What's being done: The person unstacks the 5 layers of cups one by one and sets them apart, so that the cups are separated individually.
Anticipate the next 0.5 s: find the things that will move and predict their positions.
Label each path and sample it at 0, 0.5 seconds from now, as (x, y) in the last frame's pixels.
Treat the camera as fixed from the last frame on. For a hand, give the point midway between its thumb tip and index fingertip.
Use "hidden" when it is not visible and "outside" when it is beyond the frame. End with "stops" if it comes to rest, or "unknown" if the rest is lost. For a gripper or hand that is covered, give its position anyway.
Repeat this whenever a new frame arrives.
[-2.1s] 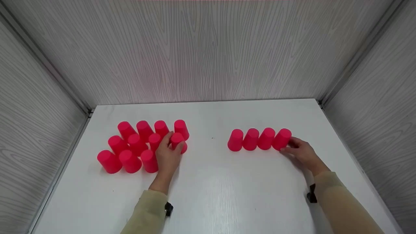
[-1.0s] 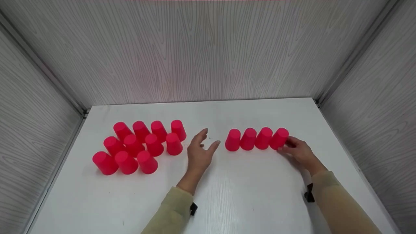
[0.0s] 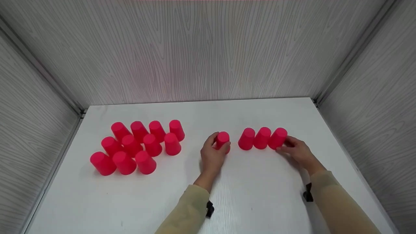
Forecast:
red plastic cup: (222, 141) (194, 151)
left hand: (221, 134) (193, 144)

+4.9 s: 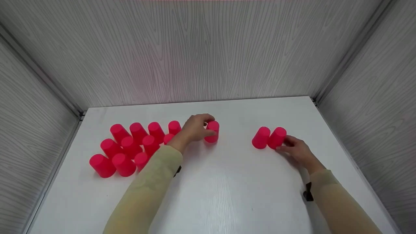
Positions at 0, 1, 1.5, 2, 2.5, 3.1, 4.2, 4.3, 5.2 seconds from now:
red plastic cup: (212, 132) (194, 132) stops
red plastic cup: (261, 138) (261, 138) (261, 138) (261, 138) (262, 137) (255, 142) (197, 161) (195, 163) (193, 164)
red plastic cup: (277, 138) (277, 138) (277, 138) (277, 138) (277, 138) (277, 138) (276, 137) (276, 137) (236, 135)
left hand: (212, 123) (193, 124) (204, 114) (248, 125) (259, 128) (254, 133) (195, 155) (193, 156) (189, 158)

